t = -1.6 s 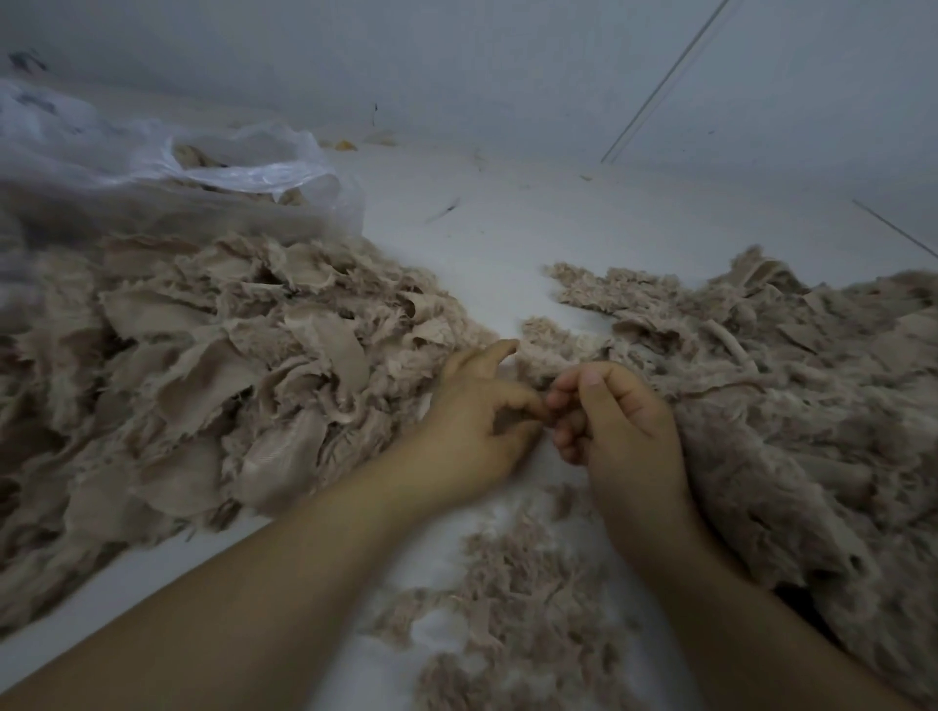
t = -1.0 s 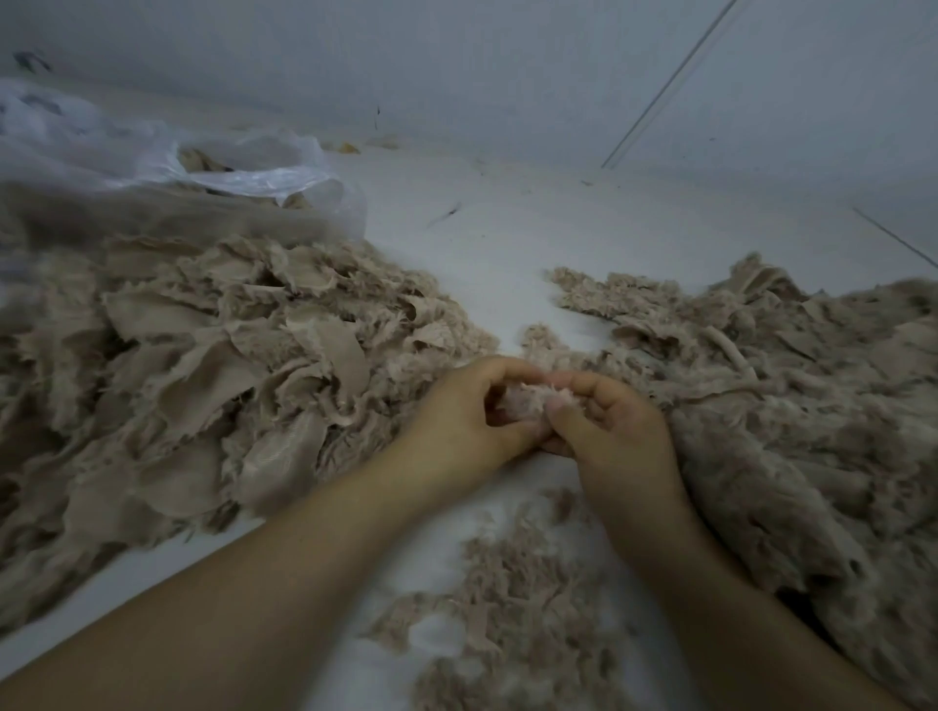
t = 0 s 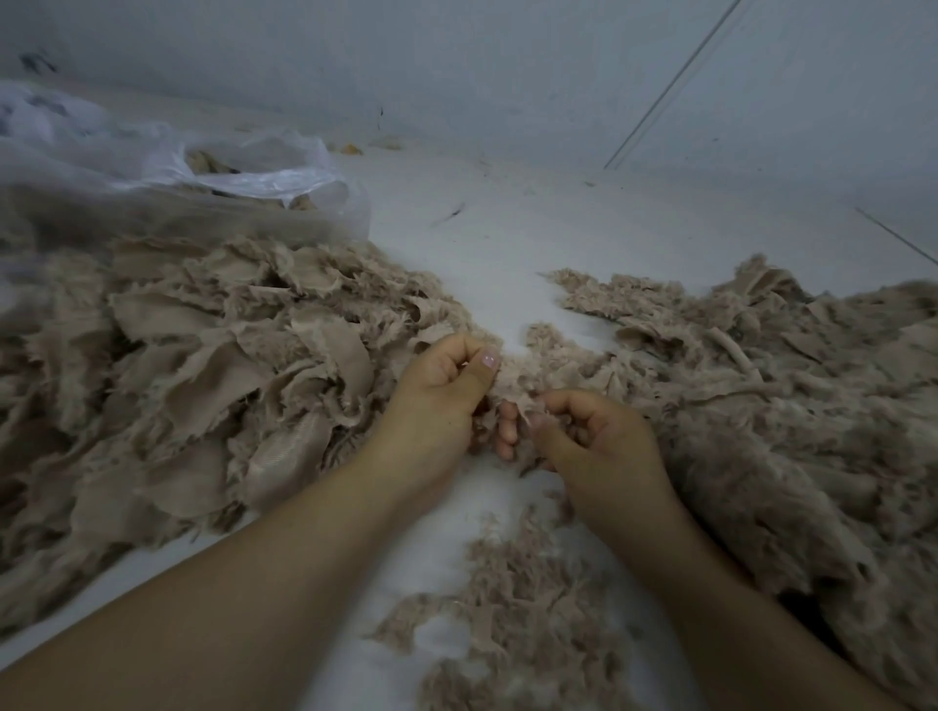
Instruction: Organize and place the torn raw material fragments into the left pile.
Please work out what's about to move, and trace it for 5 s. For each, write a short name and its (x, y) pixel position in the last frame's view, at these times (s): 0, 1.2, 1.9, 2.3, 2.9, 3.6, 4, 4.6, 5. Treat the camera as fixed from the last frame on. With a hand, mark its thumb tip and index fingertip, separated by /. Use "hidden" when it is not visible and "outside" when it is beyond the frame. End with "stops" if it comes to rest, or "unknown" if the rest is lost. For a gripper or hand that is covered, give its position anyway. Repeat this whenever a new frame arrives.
beige fibrous material clump: (520, 403) (532, 407) (528, 442) (536, 468) (557, 455) stops
small beige material fragment: hidden hidden (499, 387) (521, 407) (528, 415) (549, 418) (554, 406) (547, 408) (558, 407)
left hand: (490, 351)/(494, 378) (515, 370)/(505, 404) (538, 397)/(528, 392) (552, 441)/(532, 403) (510, 377)/(523, 401) (551, 368)/(522, 429) (545, 406)/(514, 446) (526, 360)/(499, 395) (504, 363)/(489, 410)
right hand: (527, 409)/(514, 413) (556, 392)/(547, 438) (549, 387)/(541, 402) (539, 398)/(534, 414) (568, 386)/(557, 416) (570, 380)/(559, 417) (574, 379)/(555, 406) (567, 378)/(542, 396) (583, 375)/(550, 378)

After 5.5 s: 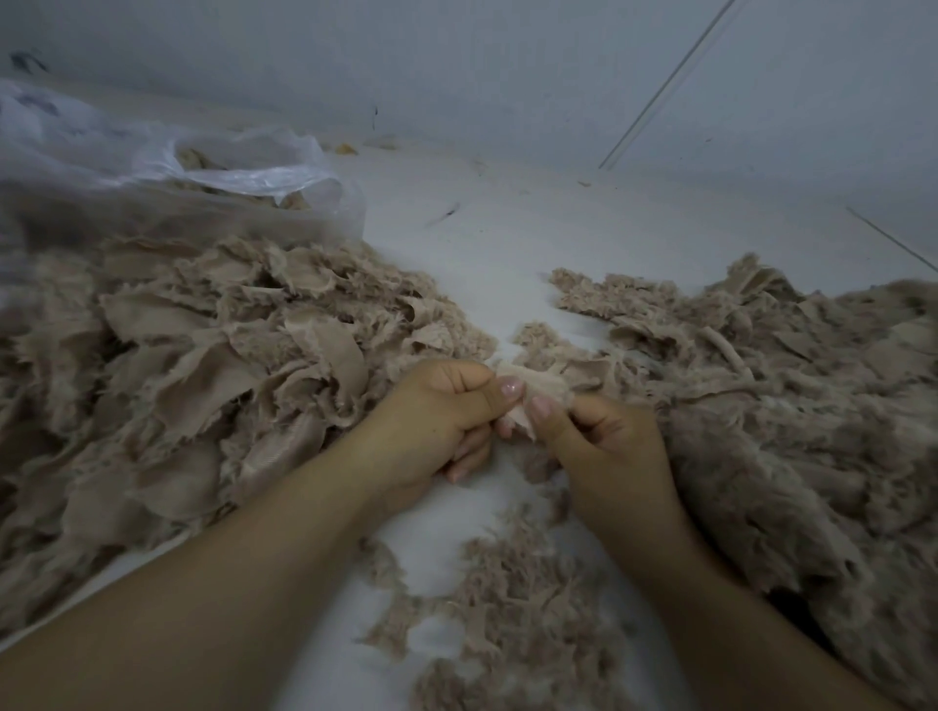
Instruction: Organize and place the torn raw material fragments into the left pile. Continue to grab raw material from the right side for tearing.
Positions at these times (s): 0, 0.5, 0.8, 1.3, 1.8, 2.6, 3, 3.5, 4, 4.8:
beige fibrous material clump: (539, 460) (541, 426) (526, 420) (530, 402) (538, 432) (552, 392) (541, 405) (555, 386) hidden hidden
flat oval beige fragment: hidden hidden hidden hidden hidden hidden hidden (543, 429) (534, 411) (512, 438)
left hand: (517, 376)/(503, 429) (529, 408)/(523, 358) (500, 402)/(512, 408) (490, 368)/(500, 377) (530, 414)/(547, 423) (553, 513)/(548, 530) (545, 409)/(511, 396) (527, 393)/(523, 435) (551, 401)/(524, 410) (511, 383)/(525, 389)
right hand: (534, 392)/(542, 439) (579, 381)/(551, 382) (524, 403)/(516, 390) (563, 390)/(574, 392) (545, 386)/(532, 386) (585, 384)/(562, 394) (554, 394)/(537, 412) (563, 372)/(536, 408) (557, 381)/(528, 424) (534, 407)/(529, 460)

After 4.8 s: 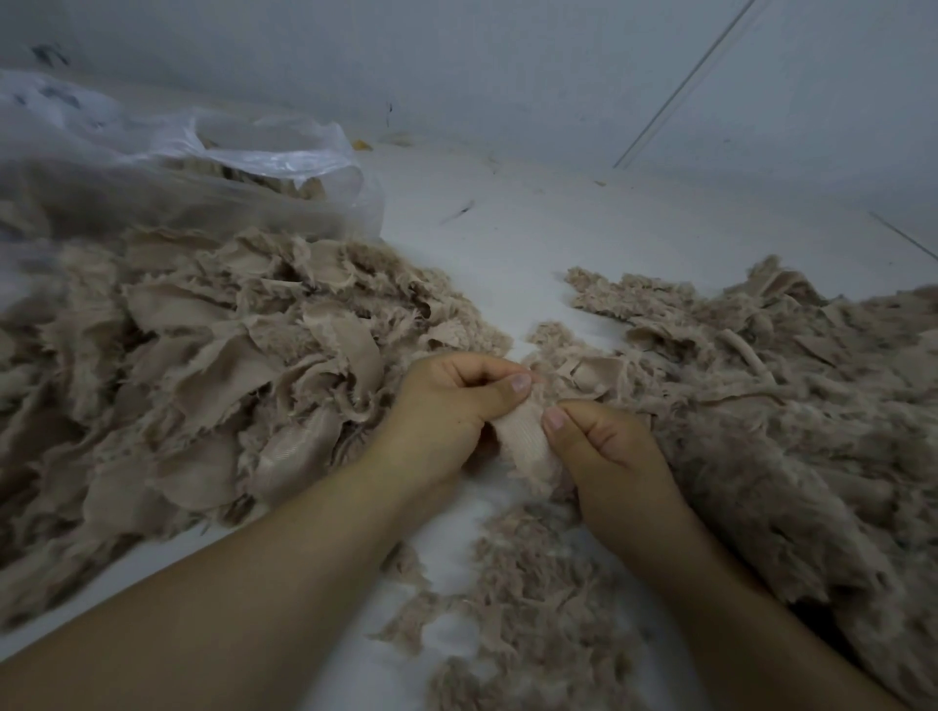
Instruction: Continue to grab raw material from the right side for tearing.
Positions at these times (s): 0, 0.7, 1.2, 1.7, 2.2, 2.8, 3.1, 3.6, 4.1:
beige fibrous material clump: hidden hidden hidden hidden (550, 395) (538, 436) (541, 437) (550, 400) (542, 429)
flat oval beige fragment: (528, 437) (558, 416) (562, 413) (567, 408) (368, 260) (360, 267) stops
left hand: (528, 381)/(543, 388) (568, 446)/(524, 477) (567, 471)/(539, 488) (508, 339)/(506, 406) (495, 310)/(475, 290) (524, 418)/(545, 422) (522, 404)/(538, 411) (517, 378)/(549, 369) (541, 393)/(542, 392)
right hand: (551, 406)/(545, 459) (587, 384)/(569, 431) (593, 378)/(567, 417) (588, 378)/(557, 395) (583, 385)/(580, 354) (532, 413)/(528, 399) (562, 396)/(556, 400) (586, 376)/(559, 369) (522, 426)/(526, 450)

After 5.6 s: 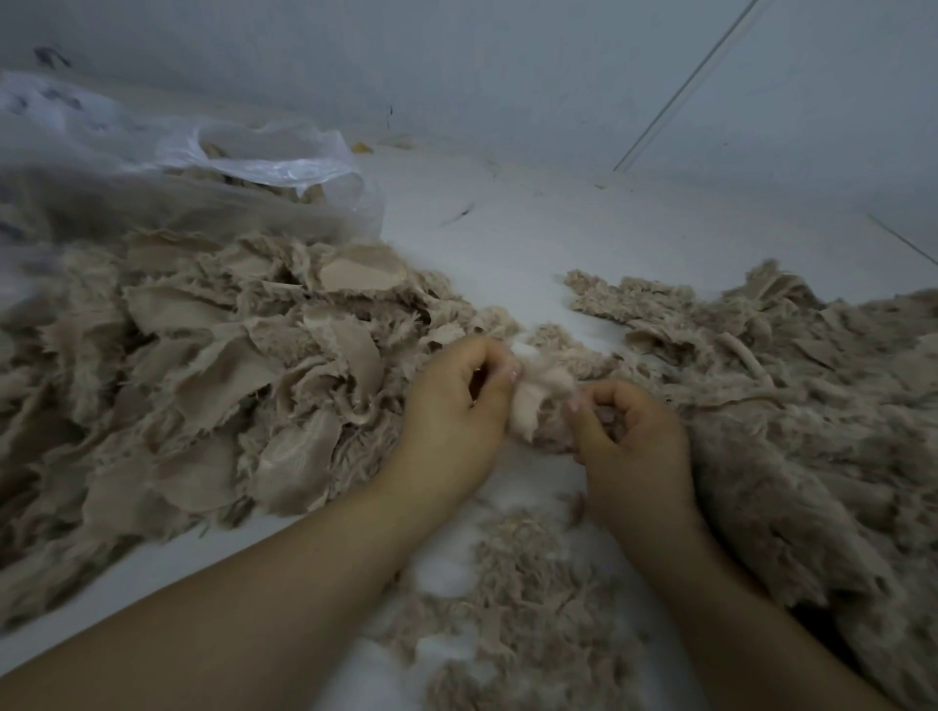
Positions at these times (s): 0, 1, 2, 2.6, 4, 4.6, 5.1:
ragged beige fragment: (531, 399) (557, 432) (559, 412) (548, 417) hidden hidden hidden
thin beige fragment: hidden hidden hidden hidden hidden (537, 362) (539, 403)
left hand: (508, 359)/(511, 383) (543, 401)/(538, 404) (568, 400)/(542, 426) (507, 360)/(506, 385) (535, 408)/(545, 397) (488, 348)/(509, 354) (495, 359)/(488, 344)
right hand: (568, 392)/(565, 410) (564, 389)/(557, 431) (565, 391)/(547, 415) (567, 389)/(557, 419) (575, 392)/(564, 392) (577, 392)/(563, 403) (558, 395)/(552, 405)

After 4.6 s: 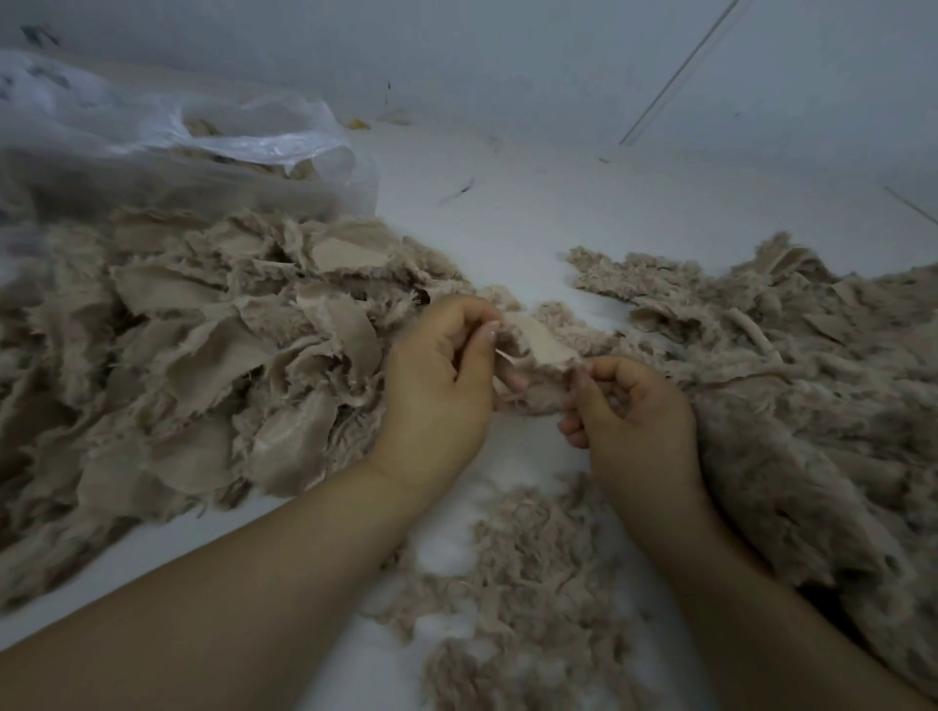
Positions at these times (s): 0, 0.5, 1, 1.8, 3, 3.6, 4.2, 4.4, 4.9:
beige fibrous material clump: (536, 384) hidden hidden hidden (550, 375) (548, 372) (567, 372) (593, 381) (557, 407)
thin beige fragment: (536, 340) (539, 382) (559, 410) (558, 418) hidden hidden hidden hidden hidden
frayed flat beige fragment: hidden hidden hidden hidden hidden hidden (489, 345) (480, 336) (537, 374)
left hand: (486, 326)/(507, 332) (494, 338)/(487, 322) (570, 407)/(531, 438) (564, 420)/(527, 447) (514, 353)/(512, 368) (523, 344)/(501, 388) (473, 308)/(476, 364) (465, 306)/(480, 359) (525, 341)/(546, 379)
right hand: (578, 371)/(564, 382) (559, 374)/(552, 384) (566, 361)/(551, 396) (574, 363)/(553, 393) (591, 362)/(569, 354) (556, 378)/(558, 367) (603, 388)/(581, 372) (630, 377)/(608, 365) (563, 362)/(556, 349)

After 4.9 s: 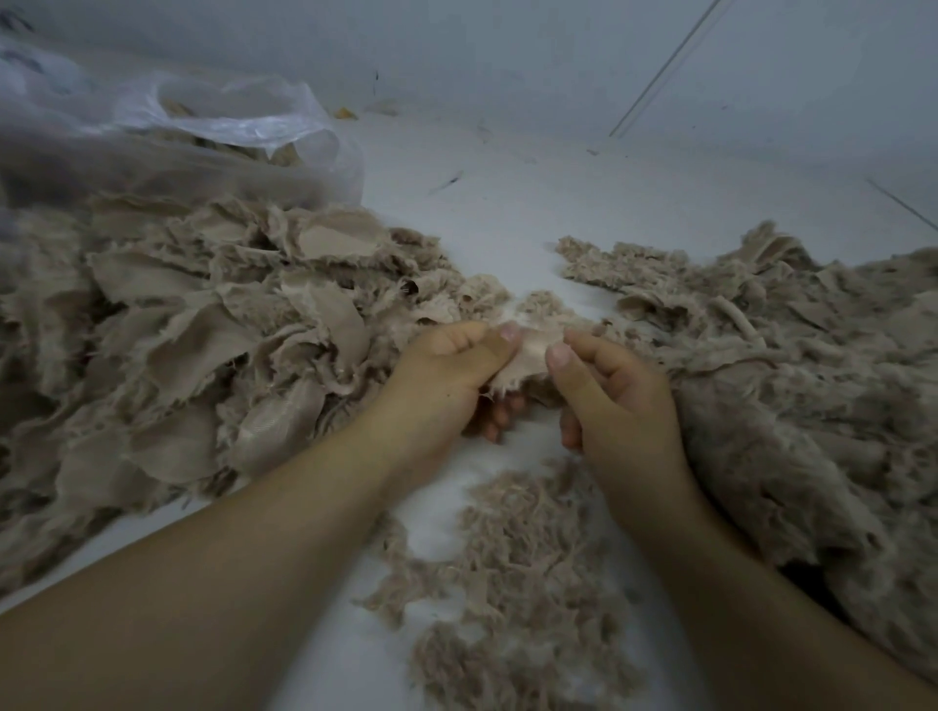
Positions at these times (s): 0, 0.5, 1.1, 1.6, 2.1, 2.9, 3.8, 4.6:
beige fibrous material clump: (545, 393) (547, 392) (549, 380) (546, 378) (529, 383) (555, 362) (549, 361) (544, 350)
frayed flat beige fragment: (525, 359) (525, 360) (359, 223) (311, 232) stops
left hand: (513, 327)/(535, 365) (508, 319)/(523, 377) (401, 245)/(447, 265) (508, 370)/(515, 381) (505, 339)/(512, 355) (544, 369)/(504, 425) (513, 340)/(514, 383) (523, 344)/(515, 386)
right hand: (551, 348)/(544, 336) (563, 342)/(549, 353) (609, 350)/(589, 326) (583, 375)/(569, 348) (536, 369)/(549, 408) (587, 341)/(581, 398) (578, 346)/(574, 402) (586, 343)/(565, 394)

